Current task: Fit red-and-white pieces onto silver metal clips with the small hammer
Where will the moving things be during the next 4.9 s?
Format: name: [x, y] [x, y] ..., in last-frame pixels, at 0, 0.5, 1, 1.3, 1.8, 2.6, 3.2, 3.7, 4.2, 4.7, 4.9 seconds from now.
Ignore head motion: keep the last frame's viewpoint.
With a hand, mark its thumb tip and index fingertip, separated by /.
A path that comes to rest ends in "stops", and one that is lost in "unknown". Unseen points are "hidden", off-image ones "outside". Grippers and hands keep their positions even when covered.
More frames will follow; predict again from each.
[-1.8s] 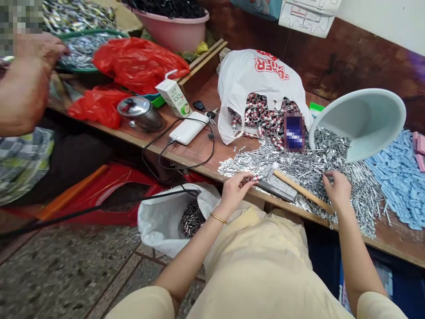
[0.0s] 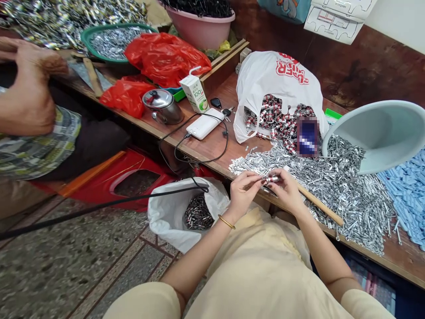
bunch of red-and-white pieces with metal clips: [270, 181] [274, 190] [276, 197] [280, 201] [261, 186] stops
left hand: [263, 182]/[265, 179] [265, 189]/[272, 188] [270, 199]/[278, 199] [276, 196]/[277, 197] [262, 184]/[259, 184] [261, 181]/[259, 181] [260, 180]/[260, 181] [257, 179]/[256, 182] [256, 178]/[255, 181] unknown
right hand: [268, 181]/[268, 177] [278, 190]/[274, 186] [280, 200]/[277, 197] [286, 195]/[284, 196] [318, 181]/[315, 183] [292, 184]/[293, 183] [270, 180]/[264, 181] [269, 178]/[262, 179] [270, 178]/[263, 176] [268, 179]/[264, 183] [266, 178]/[263, 180]

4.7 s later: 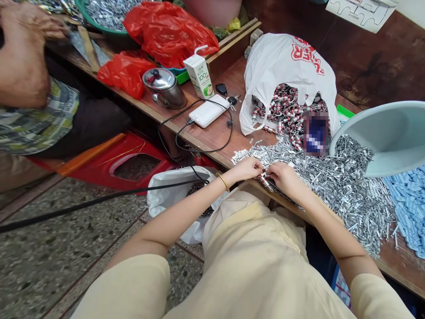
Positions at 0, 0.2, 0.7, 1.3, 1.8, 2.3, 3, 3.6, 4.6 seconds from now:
small hammer with wooden handle: [318, 194] [318, 194] [318, 194] [318, 194] [318, 194] [318, 194] [297, 188] [290, 187] [288, 189]
right hand: [271, 174]/[267, 179] [268, 174]/[266, 175] [270, 174]/[267, 175] [267, 177]/[267, 179] [272, 175]/[268, 177] [281, 176]/[277, 174] [304, 198]/[297, 186] [302, 202]/[289, 184] [299, 202]/[287, 184]

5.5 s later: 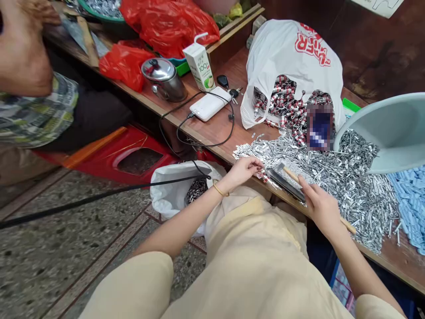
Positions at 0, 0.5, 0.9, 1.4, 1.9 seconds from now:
small hammer with wooden handle: [299, 180] [323, 192] stops
bunch of red-and-white pieces with metal clips: [263, 176] [281, 181] [287, 185] [279, 174] [279, 178]
left hand: [262, 169]/[264, 169] [268, 172]/[269, 174] [278, 185]/[286, 184] [273, 173]/[279, 173] [273, 177]/[277, 178]
right hand: [306, 194]/[297, 178] [290, 195]/[289, 180] [295, 191]/[289, 198] [341, 179]/[337, 181] [283, 176]/[280, 179]

